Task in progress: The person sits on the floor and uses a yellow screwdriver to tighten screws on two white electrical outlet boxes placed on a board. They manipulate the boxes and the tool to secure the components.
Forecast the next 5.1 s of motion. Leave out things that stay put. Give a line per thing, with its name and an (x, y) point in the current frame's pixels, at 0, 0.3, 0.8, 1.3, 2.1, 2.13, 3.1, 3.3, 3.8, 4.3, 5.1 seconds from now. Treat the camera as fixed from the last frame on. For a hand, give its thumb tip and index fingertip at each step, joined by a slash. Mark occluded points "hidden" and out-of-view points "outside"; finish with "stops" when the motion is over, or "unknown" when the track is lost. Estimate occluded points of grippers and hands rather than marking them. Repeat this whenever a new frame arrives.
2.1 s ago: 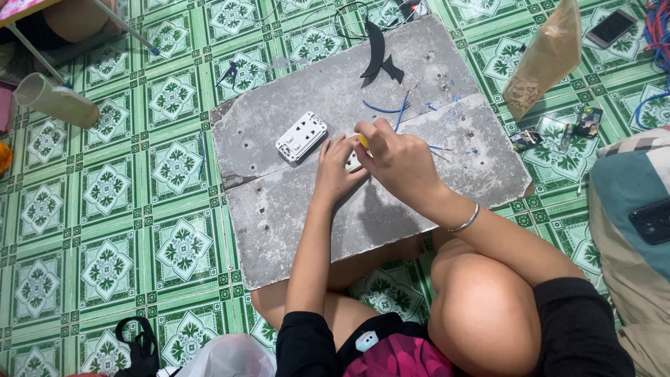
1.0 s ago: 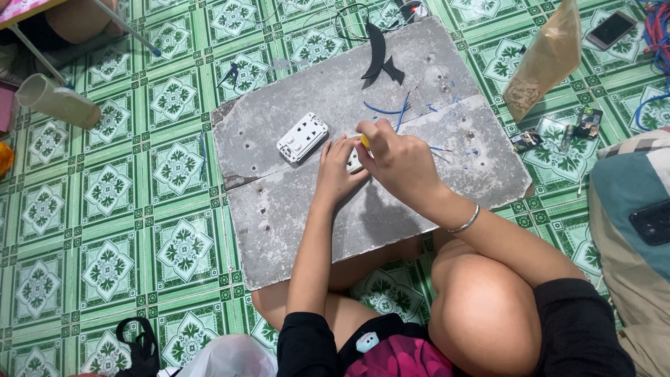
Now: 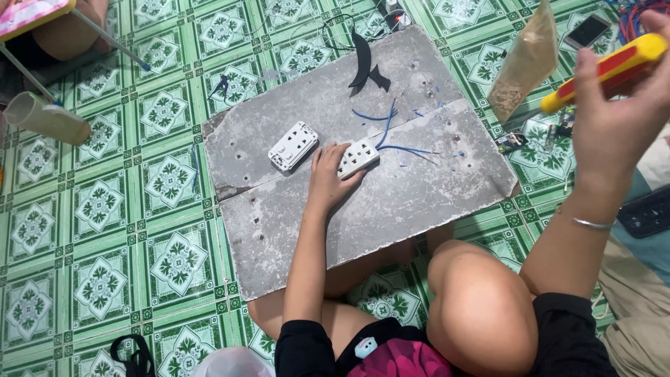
yellow and red screwdriver: (579, 87) (545, 97) (469, 326) (460, 362) (451, 361) (451, 361) (359, 128) (331, 111) (345, 115) (345, 118) (351, 119)
right hand: (584, 48)/(645, 22) (535, 74)/(555, 71) (560, 280)/(497, 287) (529, 307)/(482, 312) (507, 336)/(485, 345) (507, 337)/(486, 347) (322, 128)/(328, 141) (308, 110)/(333, 111) (325, 111)/(341, 115) (323, 116)/(337, 118) (330, 113)/(346, 120)

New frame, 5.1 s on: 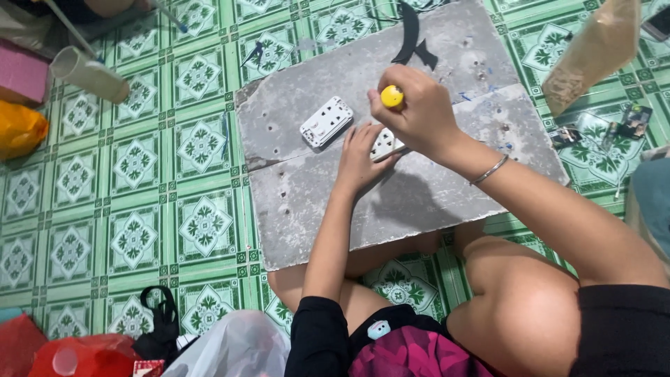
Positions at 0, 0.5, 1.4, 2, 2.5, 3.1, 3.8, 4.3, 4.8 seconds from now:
yellow and red screwdriver: (393, 99) (395, 90) (379, 95) (384, 99) (379, 112) (396, 97) (393, 92) (392, 105) (395, 92)
right hand: (370, 91)/(386, 100) (368, 83)/(387, 83) (362, 104)/(364, 75) (368, 110)/(374, 74) (366, 117)/(370, 92) (376, 91)/(382, 75) (380, 89)/(380, 65) (364, 113)/(379, 90) (384, 87)/(391, 65)

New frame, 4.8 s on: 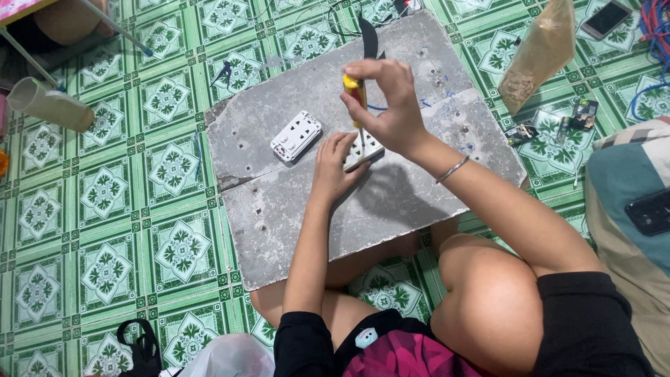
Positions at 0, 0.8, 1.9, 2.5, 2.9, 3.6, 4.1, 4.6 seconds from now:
yellow and red screwdriver: (356, 101) (354, 108) (339, 127) (338, 128) (335, 129) (339, 120) (336, 132) (333, 124)
right hand: (345, 96)/(349, 75) (346, 107)/(337, 87) (328, 136)/(326, 105) (327, 136)/(325, 106) (321, 140)/(323, 112) (326, 130)/(330, 98) (320, 137)/(320, 118) (332, 129)/(324, 105)

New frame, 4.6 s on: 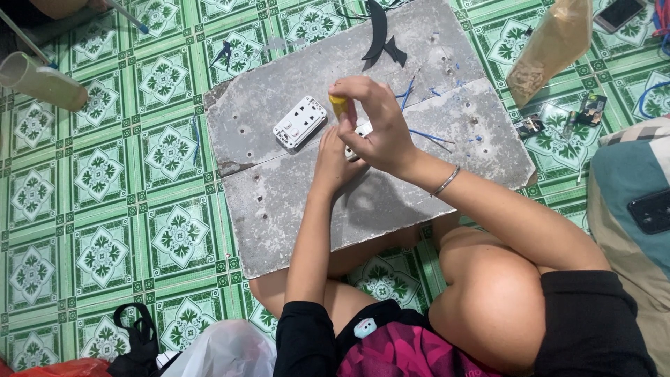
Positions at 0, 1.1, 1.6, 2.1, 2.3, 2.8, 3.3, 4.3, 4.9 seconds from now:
yellow and red screwdriver: (341, 110) (351, 103) (350, 107) (346, 108) (361, 90) (414, 153) (416, 156) stops
left hand: (370, 160)/(353, 126) (367, 153)/(353, 120) (370, 156)/(355, 131) (366, 157)/(354, 133) (360, 150)/(354, 141) (358, 141)/(353, 140) (359, 137)/(351, 137) (359, 139)/(353, 138) (350, 130)/(345, 131)
right hand: (339, 116)/(333, 89) (343, 117)/(338, 75) (337, 114)/(337, 79) (339, 114)/(328, 81) (354, 102)/(349, 61) (414, 130)/(414, 100) (419, 137)/(410, 111) stops

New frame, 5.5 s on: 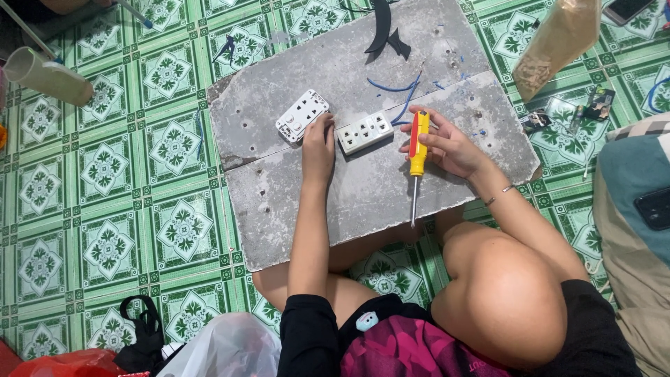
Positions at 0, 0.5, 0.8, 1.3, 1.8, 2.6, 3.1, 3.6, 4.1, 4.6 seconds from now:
yellow and red screwdriver: (418, 154) (417, 153) (425, 98) (365, 80) (374, 94) (360, 104) (381, 83) (377, 76) stops
left hand: (332, 128)/(331, 117) (384, 145)/(371, 119) (381, 145)/(375, 128) (385, 141)/(379, 131) (384, 143)/(368, 118) (388, 148)/(368, 121) (385, 143)/(371, 121) (385, 142)/(376, 124) stops
right hand: (420, 137)/(410, 109) (420, 135)/(412, 106) (423, 93)/(439, 46) (367, 92)/(351, 58) (367, 111)/(360, 72) (360, 117)/(344, 79) (349, 93)/(359, 60) (371, 83)/(366, 52) (353, 86)/(375, 56) (354, 84)/(365, 58)

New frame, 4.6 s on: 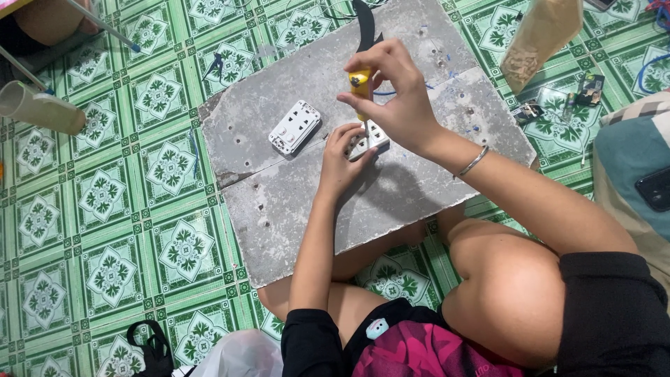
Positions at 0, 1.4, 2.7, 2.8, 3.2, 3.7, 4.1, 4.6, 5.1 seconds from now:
yellow and red screwdriver: (361, 87) (359, 101) (386, 119) stops
right hand: (339, 95)/(347, 69) (349, 109)/(342, 81) (374, 132)/(365, 117) stops

